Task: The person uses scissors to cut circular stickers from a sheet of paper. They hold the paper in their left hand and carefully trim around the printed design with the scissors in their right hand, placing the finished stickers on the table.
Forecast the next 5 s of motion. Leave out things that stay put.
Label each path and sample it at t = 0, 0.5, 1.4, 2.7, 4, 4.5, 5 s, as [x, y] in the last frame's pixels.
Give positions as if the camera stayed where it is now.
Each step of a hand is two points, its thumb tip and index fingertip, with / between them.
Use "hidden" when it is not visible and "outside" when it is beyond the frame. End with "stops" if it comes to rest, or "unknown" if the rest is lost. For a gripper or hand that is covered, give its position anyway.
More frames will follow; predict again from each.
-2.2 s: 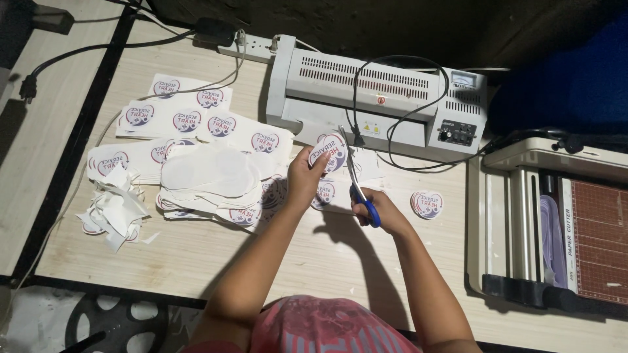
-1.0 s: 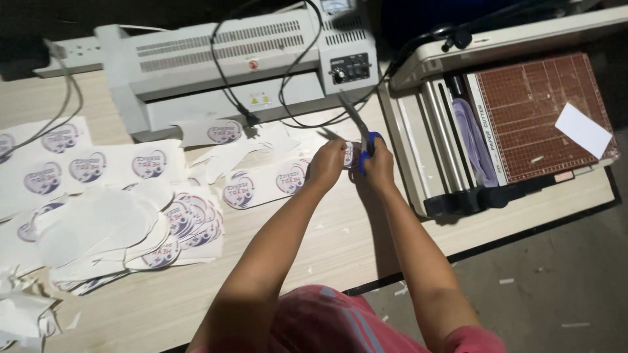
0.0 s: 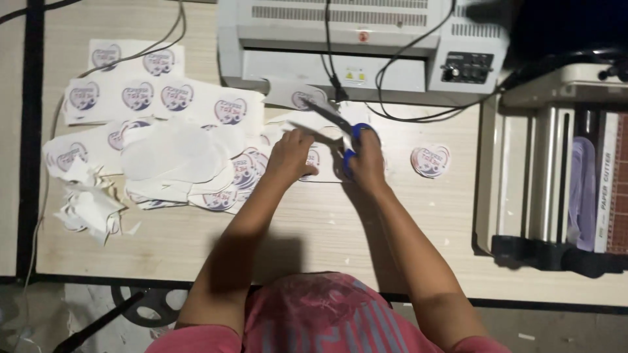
blue-handled scissors: [348, 133] [328, 149] [403, 116] [400, 137] [374, 131] [372, 114] [398, 103]
heart logo sticker on white paper: [305, 98] [305, 98] [305, 98] [305, 98] [312, 92] [327, 103] [313, 113]
paper strip with heart logo stickers: [326, 165] [316, 162] [327, 127] [373, 117] [320, 159] stops
left hand: [315, 173]/[311, 141] [313, 168]/[304, 146] [294, 124]/[292, 121] [299, 129]/[303, 129] [296, 93]/[300, 83] [319, 117]/[314, 114] [303, 118]/[302, 116]
right hand: [351, 149]/[356, 136] [339, 165]/[341, 145] [377, 123]/[388, 117] [368, 145]/[392, 143] [373, 153]/[381, 142] [347, 135]/[352, 127] [367, 120]/[376, 111]

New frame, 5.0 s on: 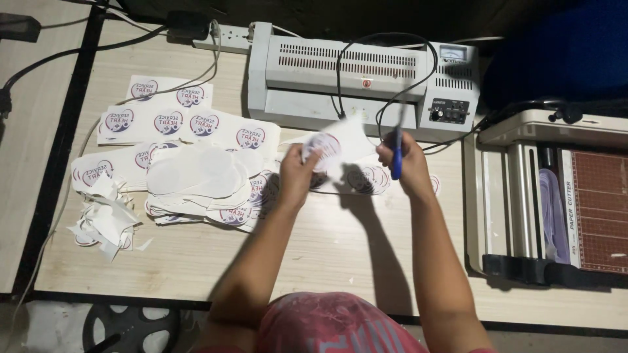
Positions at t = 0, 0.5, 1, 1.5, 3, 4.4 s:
blue-handled scissors: [397, 142] [380, 153] [348, 187] [347, 184] [347, 179] [361, 180]
heart logo sticker on white paper: [326, 149] [345, 145] [325, 131] [322, 131] [336, 140] [327, 143]
left hand: [319, 151]/[317, 150] [339, 157]/[336, 152] [326, 144]/[324, 140] [325, 145]/[324, 140] [334, 151]/[332, 155] [315, 137]/[319, 145]
right hand: [373, 154]/[379, 149] [357, 165]/[365, 159] [353, 219]/[331, 199] [351, 213]/[337, 198] [353, 203]/[332, 193] [354, 208]/[357, 196]

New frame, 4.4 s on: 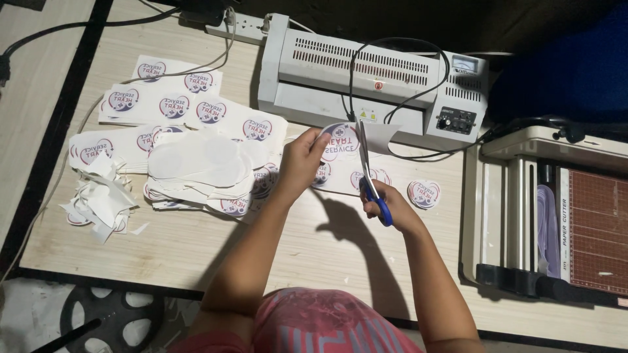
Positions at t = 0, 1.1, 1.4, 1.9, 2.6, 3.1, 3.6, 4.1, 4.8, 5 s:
blue-handled scissors: [369, 182] [367, 185] [359, 189] [360, 187] [361, 183] [367, 190] [448, 193] [454, 190] [362, 184] [354, 187]
heart logo sticker on white paper: [341, 142] [345, 138] [336, 141] [345, 150] [339, 139] [346, 149] [424, 193] [434, 199] [429, 195] [429, 195]
left hand: [329, 135]/[331, 143] [317, 140]/[321, 137] [340, 145]/[338, 144] [347, 153]/[343, 154] [338, 141]/[337, 137] [341, 149]/[339, 134] [417, 185]/[426, 167] [426, 190]/[434, 187] [330, 183]/[324, 166] [331, 187]/[317, 169]
right hand: [361, 209]/[362, 198] [360, 213]/[359, 204] [353, 215]/[350, 207] [362, 215]/[348, 201] [349, 206]/[351, 199] [369, 218]/[351, 204] [429, 188]/[438, 190] [447, 209]/[456, 199] [363, 196]/[370, 179] [355, 200]/[365, 182]

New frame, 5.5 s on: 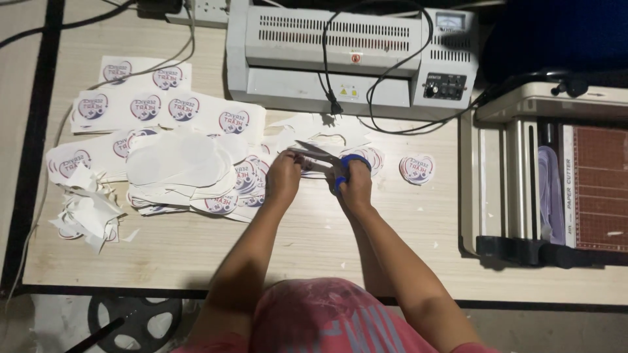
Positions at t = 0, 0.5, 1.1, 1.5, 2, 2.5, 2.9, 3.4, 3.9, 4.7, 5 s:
blue-handled scissors: [339, 164] [345, 184] [331, 163] [330, 163] [334, 164] [338, 168] [341, 168] [342, 170] [349, 173] [354, 164] [383, 159]
paper strip with heart logo stickers: [316, 162] [320, 90] [342, 80] [343, 77] [344, 85] [345, 111] [309, 133] [310, 141] [311, 145] [353, 154] [364, 156]
left hand: [298, 161]/[295, 157] [281, 122]/[285, 124] [301, 128]/[301, 131] [302, 127]/[304, 131] [300, 126]/[304, 124] [304, 134]/[311, 130] [297, 132]/[304, 129] [304, 138]/[309, 132] [302, 129]/[302, 125] [326, 139]/[315, 126] [350, 182]/[349, 160]
right hand: [343, 177]/[348, 162] [334, 203]/[332, 188] [330, 198]/[311, 170] [330, 197]/[314, 174] [324, 191]/[323, 178] [333, 197]/[326, 179] [329, 196]/[333, 184] [338, 199]/[334, 184] [348, 204]/[343, 187] [344, 188]/[346, 179] [367, 168]/[372, 171]

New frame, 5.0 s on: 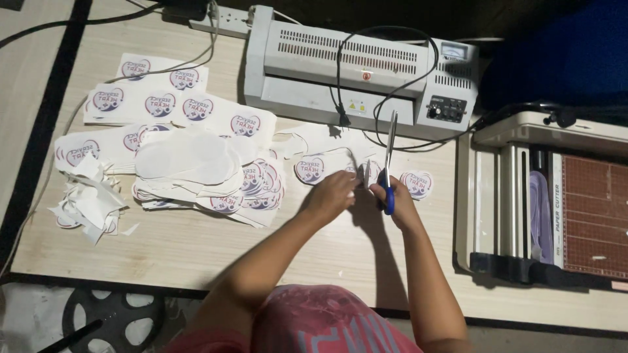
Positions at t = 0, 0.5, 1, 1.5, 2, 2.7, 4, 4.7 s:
blue-handled scissors: [387, 178] [401, 192] [408, 188] [387, 147] [374, 143] [349, 177] [356, 182] [356, 178]
paper strip with heart logo stickers: [369, 174] [385, 172] [394, 173] [357, 151] [341, 148] [322, 139] stops
left hand: [353, 198]/[355, 177] [378, 195]/[377, 175] [383, 176]/[389, 172] [344, 153]/[341, 134] [324, 146]/[322, 150] [321, 139]/[322, 136] stops
right hand: [372, 186]/[375, 189] [385, 196]/[388, 200] [391, 190]/[394, 194] [359, 160]/[366, 157] [349, 152]/[352, 148] [352, 206]/[335, 186] [363, 214]/[346, 192] [351, 210]/[352, 194]

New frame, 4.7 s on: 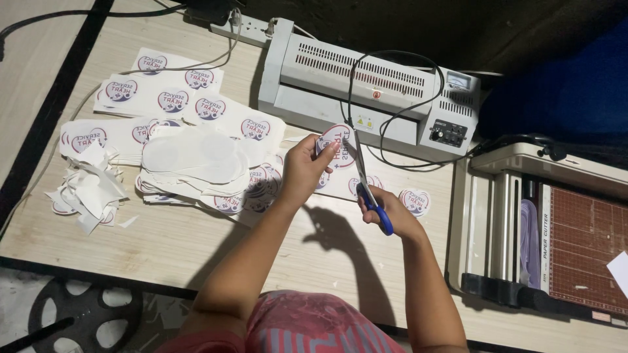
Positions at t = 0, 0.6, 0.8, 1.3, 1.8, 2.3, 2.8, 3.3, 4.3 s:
blue-handled scissors: [367, 190] [360, 191] [355, 190] [361, 190] [363, 192] [384, 166] [364, 192] [363, 193] [388, 189]
paper strip with heart logo stickers: [338, 147] [344, 156] [344, 156] [340, 161] [331, 151] [350, 162] [332, 156] [333, 162] [351, 178]
left hand: [337, 146]/[336, 148] [344, 152]/[344, 154] [344, 153]/[344, 156] [341, 159]/[340, 161] [332, 151]/[332, 146] [351, 161]/[348, 144] [341, 148]/[341, 144] [344, 160]/[344, 156] [351, 181]/[351, 178]
right hand: [362, 221]/[361, 205] [366, 218]/[351, 207] [357, 218]/[346, 211] [362, 216]/[353, 207] [357, 218]/[356, 207] [358, 176]/[362, 174] [369, 218]/[350, 200] [363, 227]/[353, 203] [374, 212]/[379, 191]

